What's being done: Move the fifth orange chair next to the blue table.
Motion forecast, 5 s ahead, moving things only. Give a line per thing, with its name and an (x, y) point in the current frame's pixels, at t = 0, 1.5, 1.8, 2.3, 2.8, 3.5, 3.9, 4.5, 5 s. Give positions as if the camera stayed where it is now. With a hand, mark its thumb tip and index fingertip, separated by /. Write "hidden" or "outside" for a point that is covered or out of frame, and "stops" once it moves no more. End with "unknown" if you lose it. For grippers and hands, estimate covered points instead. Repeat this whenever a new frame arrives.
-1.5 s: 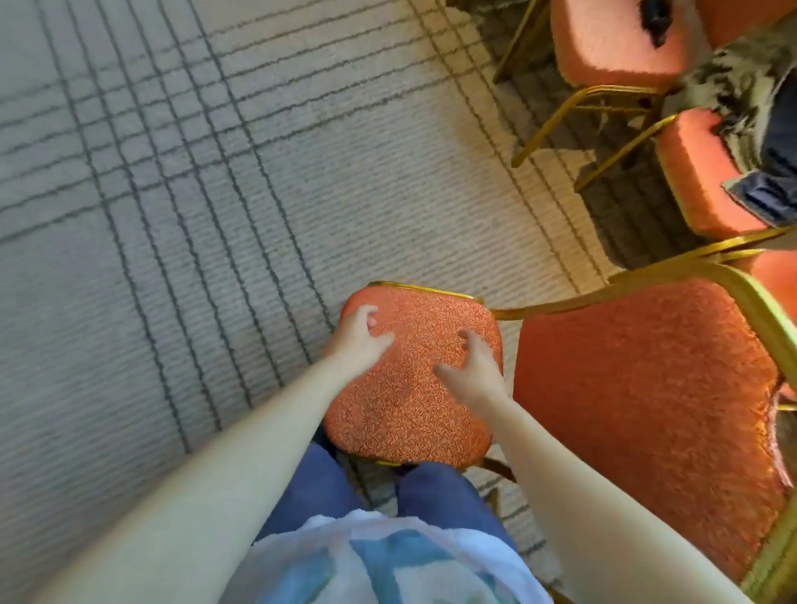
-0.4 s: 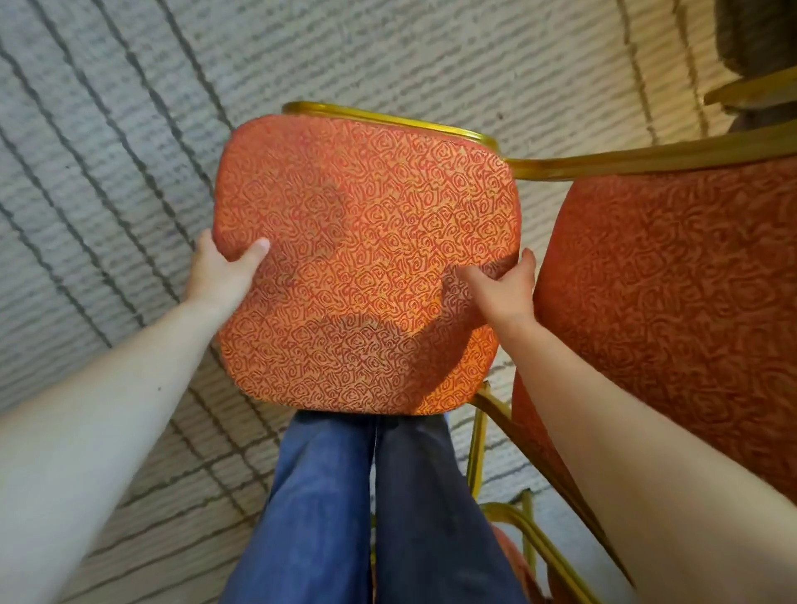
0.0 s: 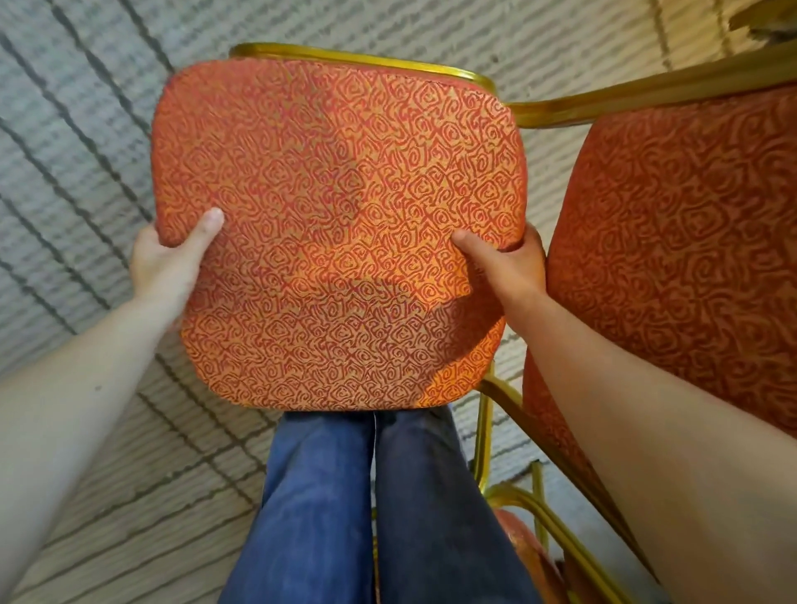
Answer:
orange chair with gold frame: (342, 237) (277, 369) hidden hidden hidden hidden hidden hidden hidden
right hand: (454, 236)/(500, 219) outside unknown

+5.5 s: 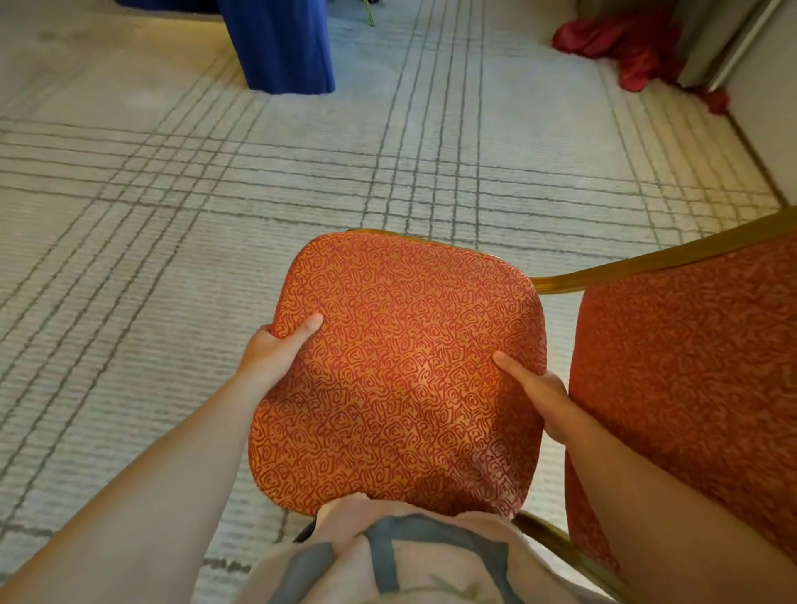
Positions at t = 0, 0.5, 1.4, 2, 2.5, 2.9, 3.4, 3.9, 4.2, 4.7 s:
orange chair with gold frame: (401, 376) (411, 179) (410, 24) outside outside outside outside outside outside outside
left hand: (320, 311)/(304, 335) (348, 123)/(335, 153) outside/(363, 13) outside outside outside outside outside outside outside
right hand: (495, 352)/(506, 361) (479, 151)/(491, 177) (451, 8)/(459, 41) outside outside outside outside outside outside outside

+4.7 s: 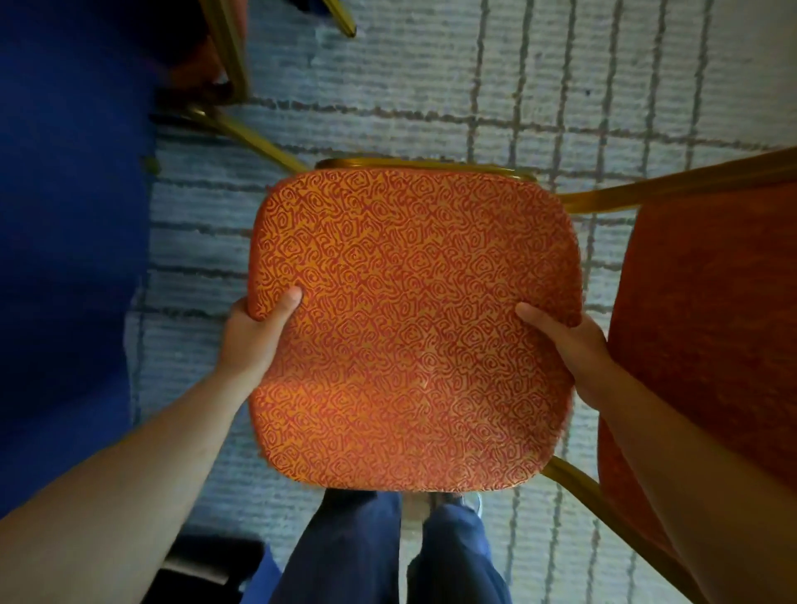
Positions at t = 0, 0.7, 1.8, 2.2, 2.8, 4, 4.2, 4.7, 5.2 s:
orange chair with gold frame: (415, 328) (411, 309) (438, 317) (438, 317) (438, 317) (425, 315) (419, 324) (314, 322) (221, 270)
left hand: (298, 292)/(286, 299) (318, 282)/(293, 294) outside/(508, 559) outside (734, 514)/(638, 510) (732, 508)/(696, 536) (732, 536)/(725, 559) (562, 578)/(584, 593) (127, 457)/(235, 499)
right hand: (519, 308)/(536, 299) (499, 306)/(537, 289) outside/(745, 396) outside outside/(691, 218) (758, 259)/(743, 208) (744, 260)/(746, 210) (579, 245)/(609, 206) (179, 139)/(274, 122)

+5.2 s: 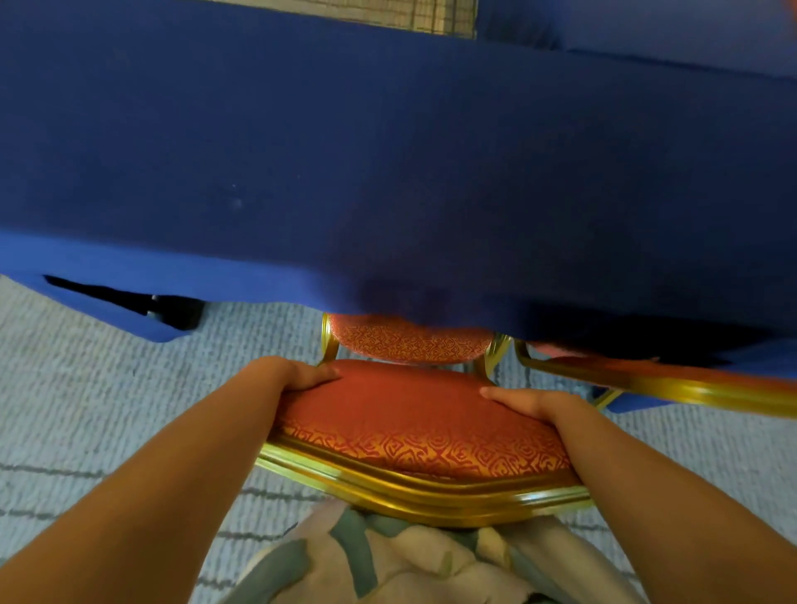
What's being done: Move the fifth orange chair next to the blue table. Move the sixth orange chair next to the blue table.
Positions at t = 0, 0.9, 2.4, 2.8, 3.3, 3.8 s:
left hand: (345, 365)/(304, 393) (340, 286)/(318, 290) unknown
right hand: (477, 385)/(491, 417) (452, 311)/(463, 340) unknown

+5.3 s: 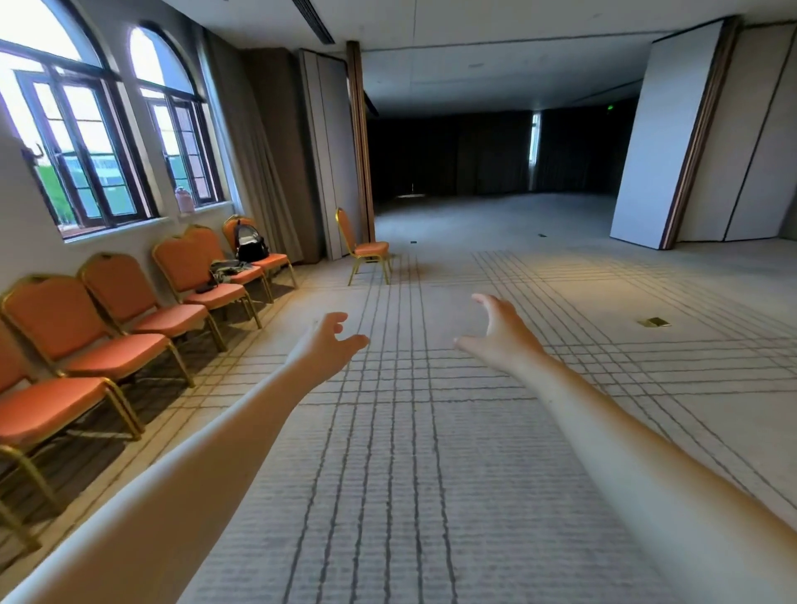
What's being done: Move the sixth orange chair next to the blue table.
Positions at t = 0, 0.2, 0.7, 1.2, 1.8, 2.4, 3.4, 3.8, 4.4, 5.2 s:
left hand: (365, 331)/(345, 313) (373, 284)/(356, 272) (389, 236)/(376, 229) (399, 213)/(390, 209) (405, 201)/(398, 199) (394, 193)/(389, 191) (395, 192)/(390, 190) (389, 192)/(385, 190) (378, 193)/(373, 193) (359, 208)/(355, 210)
right hand: (452, 339)/(471, 291) (437, 289)/(452, 257) (433, 241)/(441, 222) (427, 213)/(434, 200) (427, 201)/(431, 191) (411, 193)/(414, 186) (407, 190)/(409, 185) (400, 190)/(401, 185) (387, 191)/(384, 187) (364, 207)/(358, 207)

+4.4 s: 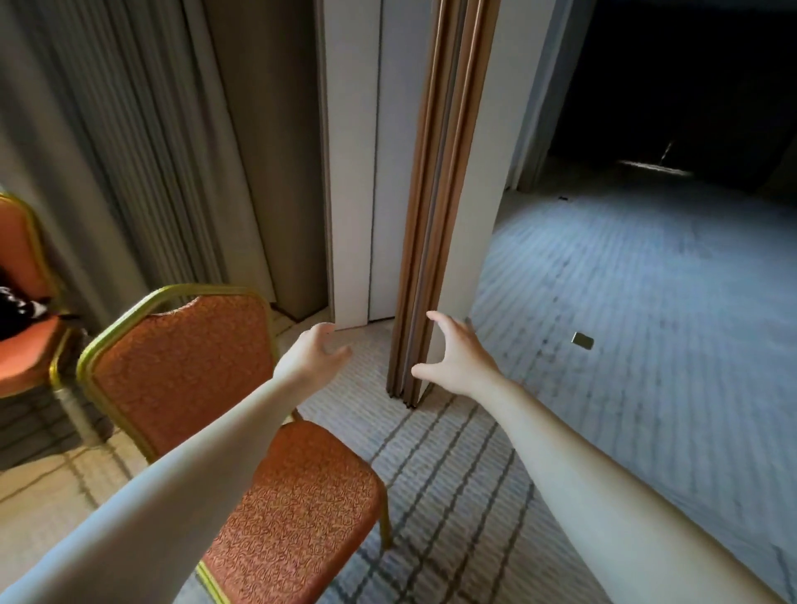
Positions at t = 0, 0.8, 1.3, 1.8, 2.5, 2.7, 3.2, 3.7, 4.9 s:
orange chair with gold frame: (289, 511) (289, 511) (289, 511) (289, 511) (289, 511) (289, 511) (287, 514) (285, 523) (251, 481)
left hand: (350, 347)/(332, 321) (276, 340)/(253, 342) (250, 388)/(228, 407) (285, 448)/(268, 479) (305, 488)/(306, 521) (306, 502)/(310, 533) (309, 542)/(327, 577) (309, 542)/(327, 565) (277, 519)/(297, 531)
right hand: (411, 369)/(428, 313) (317, 337)/(304, 313) (277, 364)/(242, 358) (287, 403)/(245, 409) (267, 424)/(232, 438) (260, 433)/(229, 447) (250, 471)/(226, 466) (250, 471)/(241, 470) (200, 430)/(197, 435)

